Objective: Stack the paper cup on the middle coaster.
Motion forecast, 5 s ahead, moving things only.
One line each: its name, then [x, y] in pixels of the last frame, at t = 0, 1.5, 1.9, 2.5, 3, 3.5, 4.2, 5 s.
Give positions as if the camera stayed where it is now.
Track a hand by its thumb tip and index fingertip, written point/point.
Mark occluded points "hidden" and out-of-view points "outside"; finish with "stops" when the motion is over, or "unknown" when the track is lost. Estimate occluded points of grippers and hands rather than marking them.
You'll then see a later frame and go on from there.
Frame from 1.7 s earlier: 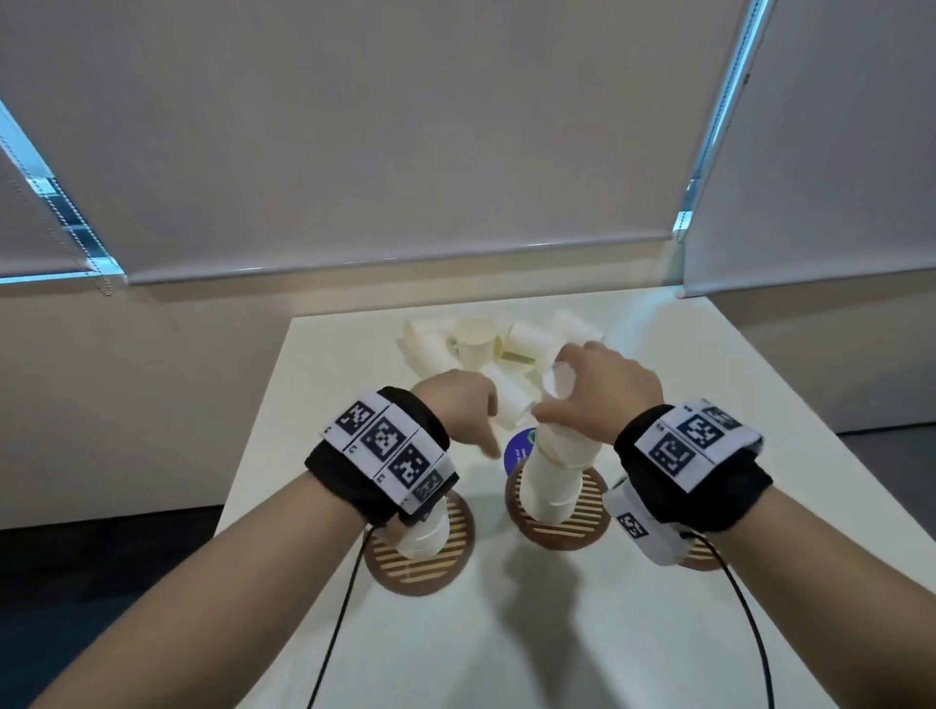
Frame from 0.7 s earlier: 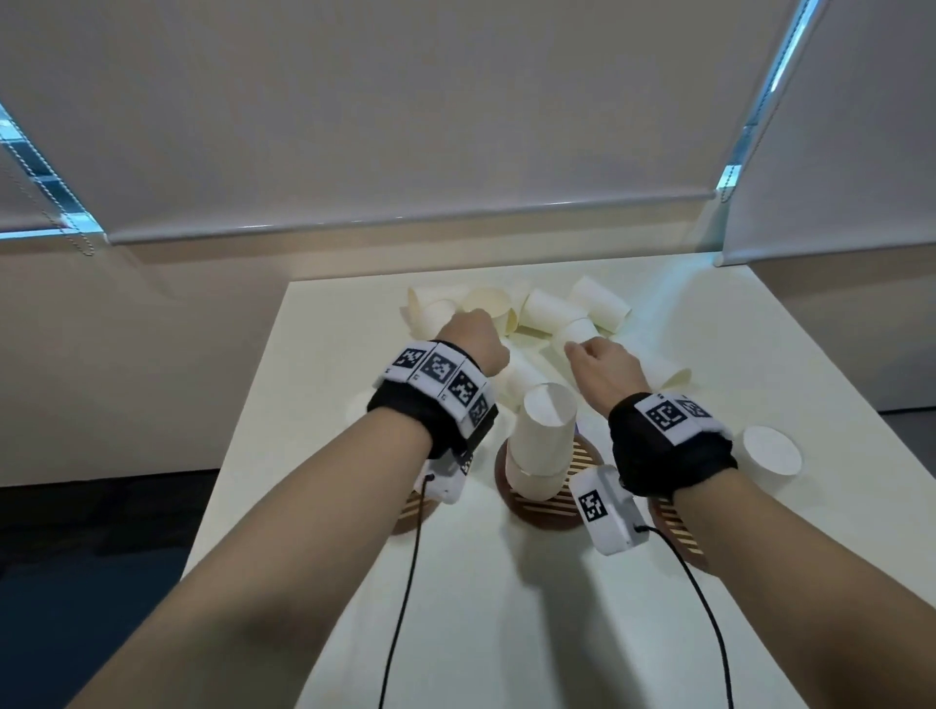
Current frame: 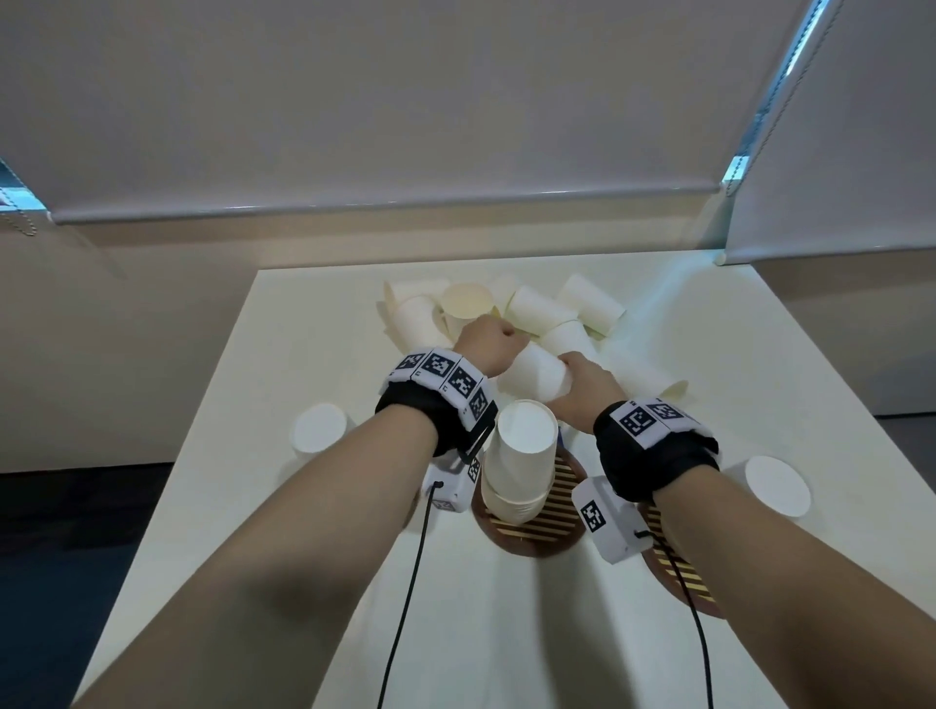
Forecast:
white paper cup: [532, 373] [534, 391] [525, 434] [539, 431] [539, 431] [539, 431] [539, 431] hidden
white paper cup: [569, 344] [569, 344] [569, 344] [569, 344] [569, 344] [558, 382] [494, 287] [468, 387]
white paper cup: [646, 380] [646, 380] [646, 380] [646, 380] [622, 356] [600, 369] [633, 437] [590, 529]
left hand: [518, 334]/[511, 360] [475, 386]/[492, 409] [501, 401]/[505, 426] [531, 338]/[528, 334] [566, 365]/[541, 322] [545, 363]/[528, 370] [462, 191]/[446, 240] [420, 301]/[437, 346]
right hand: [530, 409]/[557, 362] [493, 374]/[529, 310] [501, 431]/[515, 380] [620, 389]/[654, 357] [626, 373]/[617, 357] [618, 365]/[617, 359] [654, 353]/[656, 337] [591, 403]/[564, 386]

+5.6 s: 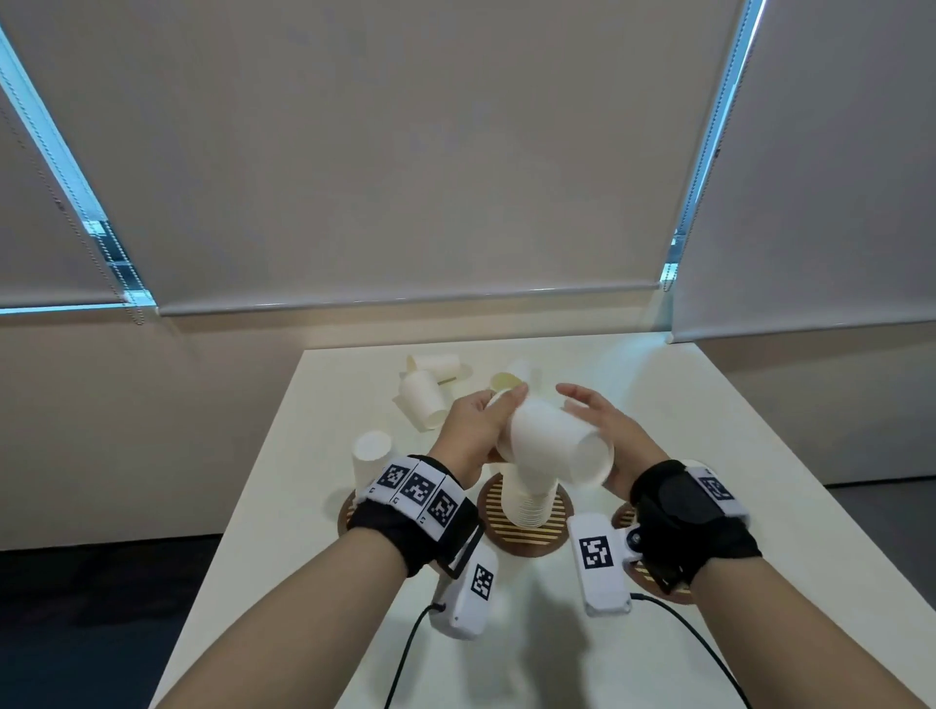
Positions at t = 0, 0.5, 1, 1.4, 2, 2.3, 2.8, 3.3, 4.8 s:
white paper cup: [509, 418] [548, 458] [548, 446] [544, 438] [530, 444] stops
white paper cup: [560, 441] [681, 409] [672, 492] [666, 434] [659, 416] stops
white paper cup: [510, 379] [510, 379] [510, 379] [510, 379] [510, 379] [510, 379] [510, 379] [537, 364] [553, 380]
white paper cup: [529, 371] [529, 371] [529, 371] [529, 371] [505, 397] [495, 408] [522, 396] [484, 384] [538, 371]
white paper cup: [565, 364] [565, 364] [565, 364] [565, 364] [565, 364] [547, 407] [546, 404] hidden hidden
left hand: [524, 386]/[525, 404] [569, 394]/[574, 400] [546, 460]/[555, 422] [561, 378]/[541, 383] [504, 437]/[510, 438] [476, 377]/[469, 384] [506, 372]/[503, 380] [455, 364]/[460, 372] [554, 374]/[531, 340]
right hand: [563, 397]/[554, 384] [636, 415]/[683, 387] [645, 498]/[687, 472] [641, 456]/[679, 430] [573, 428]/[573, 424] [563, 429]/[559, 400] [523, 415]/[531, 386] [542, 367]/[539, 372] [578, 381]/[569, 364]

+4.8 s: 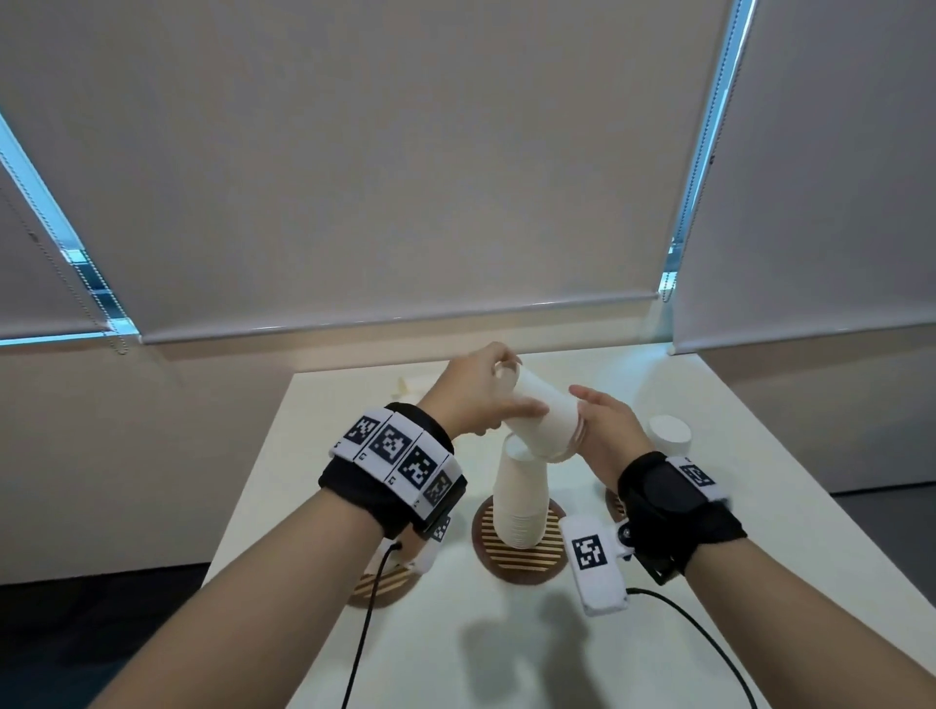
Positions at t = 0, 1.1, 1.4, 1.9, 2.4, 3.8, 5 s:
white paper cup: [544, 414] [516, 472] [516, 472] [516, 472] [516, 472] hidden hidden
white paper cup: hidden hidden hidden [500, 409] [502, 413] [655, 467] [618, 474]
white paper cup: [437, 385] [437, 385] [437, 385] [437, 385] [460, 407] [342, 442] [372, 506]
left hand: [545, 407]/[520, 367] [433, 396]/[417, 384] [425, 407]/[408, 386] [475, 369]/[478, 392] [447, 403]/[444, 405] [373, 462]/[365, 452] [399, 526]/[360, 502]
right hand: [573, 410]/[563, 390] [552, 436]/[536, 427] [539, 430]/[529, 426] [491, 423]/[510, 402] [508, 414]/[520, 401] [646, 442]/[691, 432] [614, 471]/[642, 433]

